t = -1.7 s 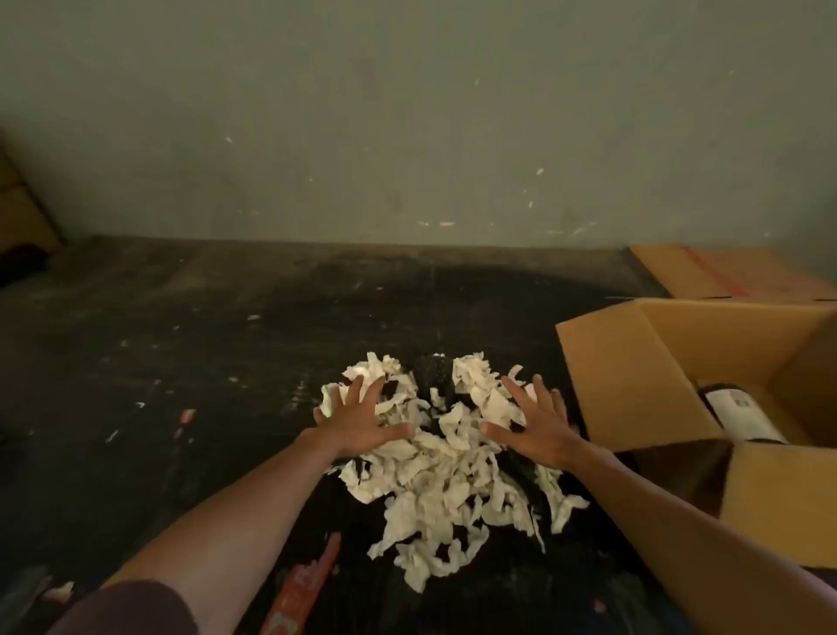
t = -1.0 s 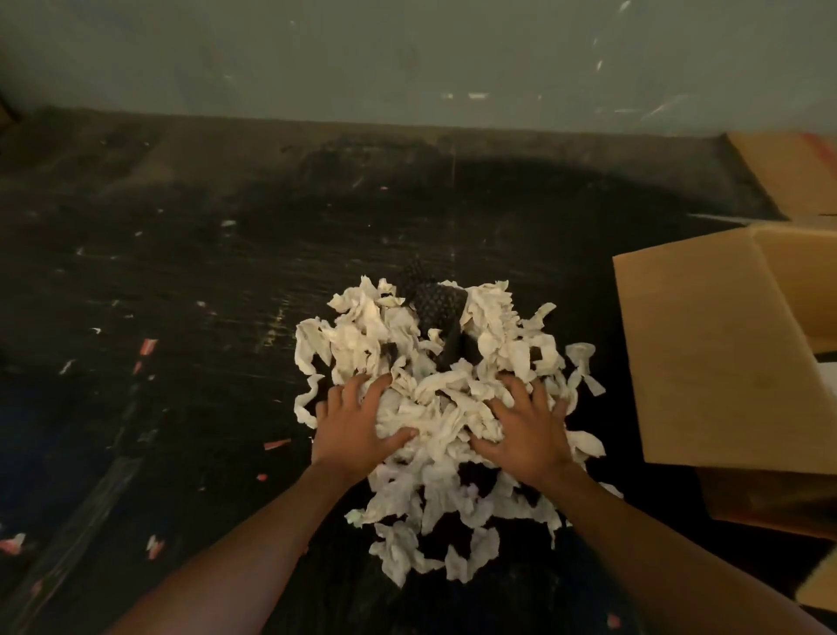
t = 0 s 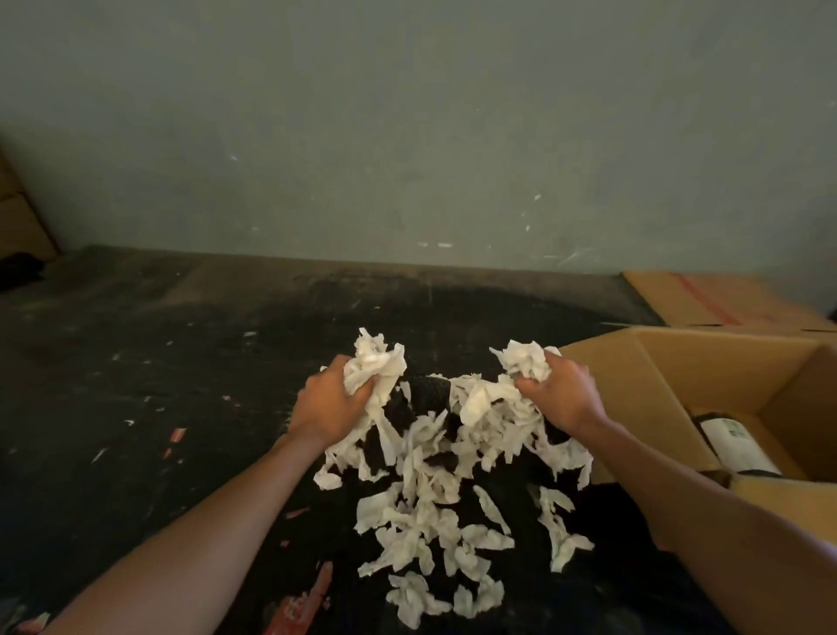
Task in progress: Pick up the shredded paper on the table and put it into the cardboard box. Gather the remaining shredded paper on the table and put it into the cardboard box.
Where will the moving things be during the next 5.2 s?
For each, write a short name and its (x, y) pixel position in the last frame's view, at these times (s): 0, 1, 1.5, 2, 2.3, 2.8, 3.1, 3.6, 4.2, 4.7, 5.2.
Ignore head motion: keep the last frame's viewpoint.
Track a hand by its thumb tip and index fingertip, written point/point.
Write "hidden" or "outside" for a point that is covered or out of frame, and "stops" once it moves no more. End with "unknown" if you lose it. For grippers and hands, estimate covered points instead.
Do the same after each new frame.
handful of shredded paper: (370, 373) (705, 312) (737, 371) (704, 429) (701, 431) (689, 422) (688, 429) (685, 437) (717, 437) stops
handful of shredded paper: (521, 373) (814, 338) (772, 390) (783, 434) (789, 443) (765, 448) (777, 449) (789, 453) (793, 447) stops
left hand: (375, 377)/(362, 367) (697, 307)/(664, 299) (734, 377)/(693, 353) (736, 480)/(695, 468) (717, 480)/(682, 469) (704, 442)/(679, 418) (690, 427)/(676, 417) (684, 432)/(658, 422) (725, 379)/(720, 373) (603, 436)/(573, 398) outside
right hand: (516, 376)/(540, 347) (803, 333)/(815, 329) (772, 379)/(751, 372) (824, 484)/(779, 450) (814, 479)/(772, 450) (754, 443)/(717, 408) (764, 430)/(740, 421) (800, 454)/(806, 464) (778, 399)/(753, 390) (670, 430)/(654, 385) outside/(573, 571)

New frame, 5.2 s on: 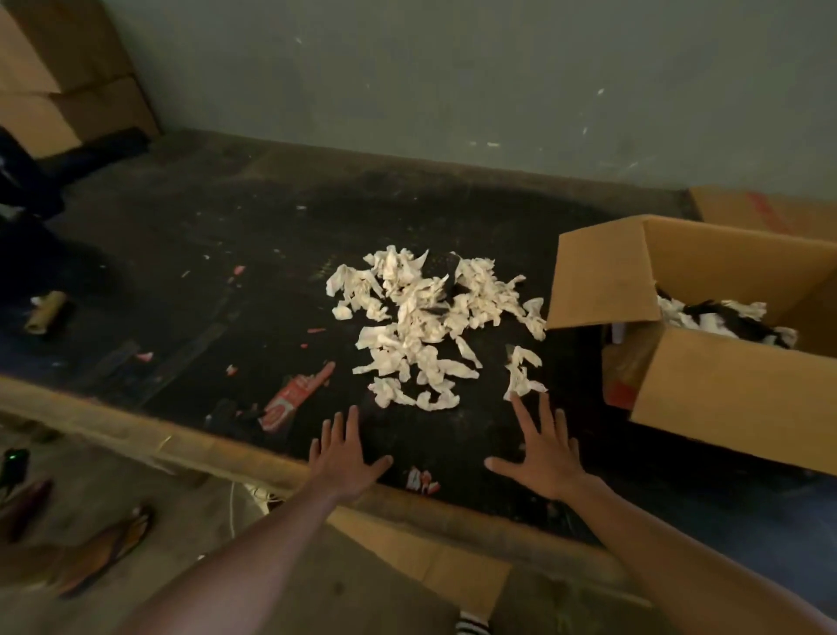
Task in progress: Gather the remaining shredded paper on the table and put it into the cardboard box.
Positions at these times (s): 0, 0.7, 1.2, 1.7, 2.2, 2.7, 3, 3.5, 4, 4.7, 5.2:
pile of shredded paper: (421, 325) (416, 312) (406, 302) (408, 289) (407, 288) (395, 327) (390, 336) stops
handful of shredded paper: hidden hidden hidden hidden hidden (396, 308) (387, 301) (363, 251) (354, 209) (486, 209) (775, 166)
handful of shredded paper: hidden hidden hidden hidden hidden (445, 313) (445, 324) (455, 292) (511, 235) (790, 270) outside
left hand: (392, 453)/(352, 402) (380, 367)/(348, 331) (337, 311)/(314, 290) (354, 269)/(345, 264) (416, 258)/(414, 239) (402, 316)/(402, 297) (395, 300)/(390, 296) (371, 257)/(369, 268) (369, 213)/(360, 232) (507, 224)/(489, 233) (817, 180)/(771, 188)
right hand: (482, 461)/(514, 391) (421, 370)/(449, 323) (401, 410)/(407, 359) (448, 289)/(456, 284) (435, 272)/(446, 255) (418, 336)/(435, 312) (426, 346)/(434, 322) (446, 290)/(452, 284) (500, 231)/(506, 233) (775, 271)/(800, 309) outside

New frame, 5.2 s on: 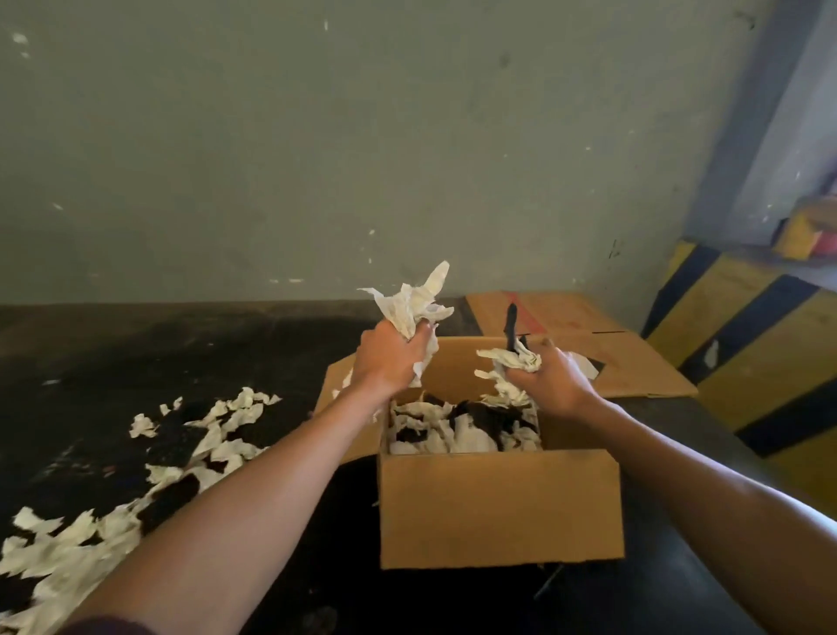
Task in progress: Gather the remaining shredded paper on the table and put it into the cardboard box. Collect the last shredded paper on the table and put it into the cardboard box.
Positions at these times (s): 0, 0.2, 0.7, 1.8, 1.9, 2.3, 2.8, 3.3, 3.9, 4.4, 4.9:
pile of shredded paper: (111, 524) (111, 524) (111, 524) (111, 524) (111, 524) (111, 524) (111, 524) (111, 524) (111, 524) (145, 494) (147, 503)
handful of shredded paper: (411, 308) (445, 331) (473, 417) (457, 437) (461, 435) (456, 433) (439, 433) stops
handful of shredded paper: (510, 367) (504, 381) (517, 389) (506, 414) (511, 420) (512, 423) (502, 425) stops
left hand: (430, 318)/(421, 322) (464, 332)/(463, 343) (501, 384)/(475, 381) (466, 430)/(444, 431) (474, 436)/(461, 438) (468, 444)/(465, 446) (456, 402)/(456, 409) (252, 449)/(244, 416) outside (125, 560)/(103, 518) (62, 503)/(34, 493)
right hand: (498, 367)/(512, 374) (501, 380)/(513, 389) (507, 391)/(501, 372) (503, 401)/(497, 396) (500, 415)/(487, 401) (513, 421)/(485, 417) (502, 399)/(494, 405) (319, 440)/(328, 398) outside/(255, 567) (153, 550)/(183, 485) (233, 455)/(257, 436)

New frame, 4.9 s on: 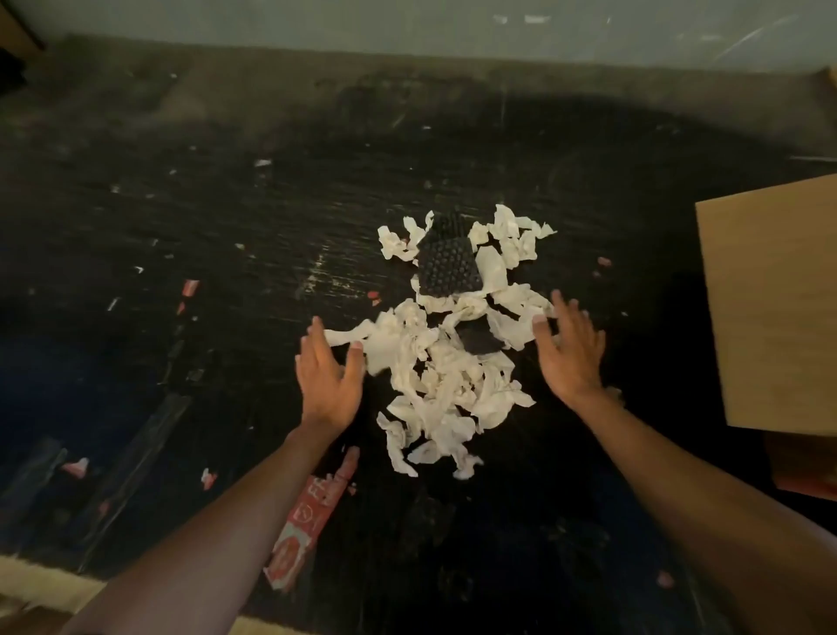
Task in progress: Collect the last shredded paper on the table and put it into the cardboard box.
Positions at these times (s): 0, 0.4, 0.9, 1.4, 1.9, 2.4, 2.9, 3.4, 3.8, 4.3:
pile of shredded paper: (445, 360) (450, 354) (448, 374) (437, 418) (445, 420) (443, 403) (441, 386) (439, 369) stops
handful of shredded paper: hidden hidden hidden hidden (403, 400) (398, 359) (398, 312) (459, 345) outside outside
handful of shredded paper: hidden hidden hidden hidden (473, 395) (453, 363) (545, 265) outside outside outside
left hand: (357, 344)/(318, 321) (391, 267)/(366, 244) (439, 202)/(456, 243) (395, 460)/(418, 348) (419, 450)/(428, 380) (410, 358)/(403, 348) (391, 282)/(388, 307) (437, 309)/(436, 346) outside/(750, 375) outside
right hand: (535, 318)/(553, 292) (539, 245)/(544, 238) (464, 221)/(446, 229) (465, 432)/(456, 349) (452, 458)/(437, 403) (455, 367)/(462, 361) (537, 291)/(535, 296) outside outside outside

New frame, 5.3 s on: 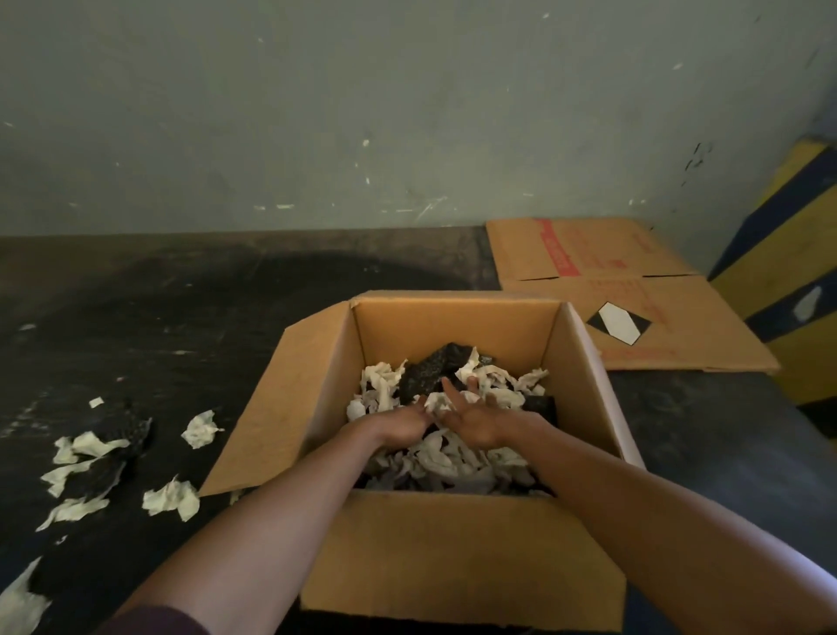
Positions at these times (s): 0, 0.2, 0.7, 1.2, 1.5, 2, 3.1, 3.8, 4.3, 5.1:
pile of shredded paper: (89, 478) (89, 478) (89, 478) (89, 478) (89, 478) (89, 478) (56, 518) (120, 522) (94, 526) (76, 540)
handful of shredded paper: (418, 432) (418, 425) (416, 428) (414, 432) (371, 440) stops
handful of shredded paper: (473, 399) (467, 406) (471, 416) (478, 420) (466, 419) stops
left hand: (428, 414)/(423, 402) (435, 410)/(425, 400) (431, 449)/(429, 423) (421, 432)/(419, 418) (326, 395)/(334, 360) outside outside outside outside/(1, 497) outside/(10, 510)
right hand: (441, 414)/(442, 384) (460, 396)/(465, 357) (476, 423)/(471, 390) (492, 412)/(486, 403) (410, 382)/(417, 347) outside/(78, 565) (34, 541)/(59, 503) (167, 417)/(200, 399) (74, 429)/(82, 439) (44, 555)/(49, 477)

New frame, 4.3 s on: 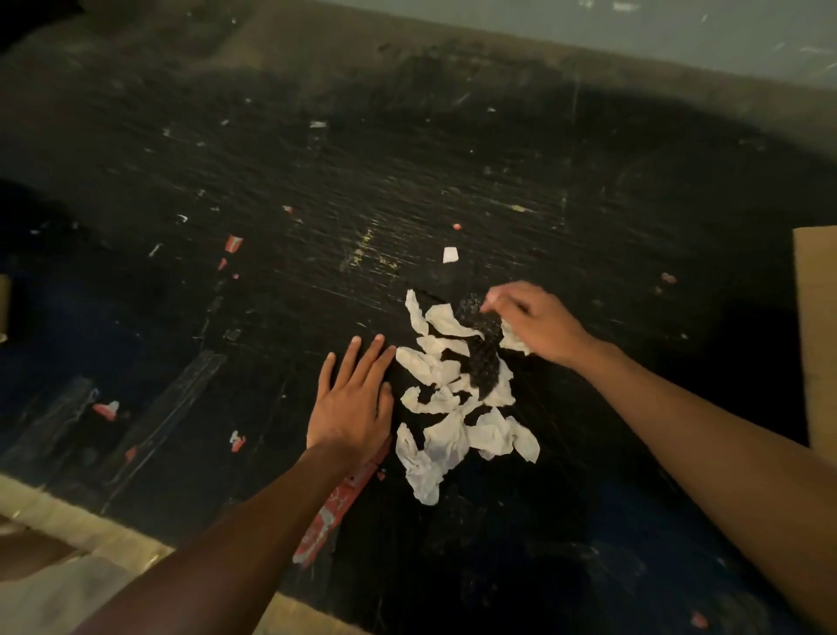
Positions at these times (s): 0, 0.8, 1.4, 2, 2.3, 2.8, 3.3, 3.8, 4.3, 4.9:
pile of shredded paper: (451, 393) (469, 413) hidden hidden hidden hidden hidden hidden hidden hidden
handful of shredded paper: hidden (430, 391) (442, 380) (431, 314) (457, 336) (485, 522) (490, 508) (471, 464) (563, 588) (497, 578)
handful of shredded paper: hidden (496, 435) (497, 437) (539, 388) (556, 410) (558, 414) (566, 439) (662, 532) outside (627, 546)
left hand: (385, 382)/(388, 343) (446, 512)/(446, 377) (449, 406)/(458, 363) (414, 325)/(422, 297) (443, 345)/(453, 312) (471, 513)/(505, 486) (482, 499)/(482, 470) (470, 477)/(448, 455) (574, 627)/(532, 551) (502, 582)/(477, 617)
right hand: (491, 295)/(478, 305) (490, 439)/(456, 342) (483, 437)/(481, 417) (541, 386)/(543, 386) (562, 408)/(568, 397) (564, 412)/(570, 416) (571, 429)/(580, 438) (677, 504)/(675, 488) (820, 618)/(808, 601) (624, 535)/(595, 471)

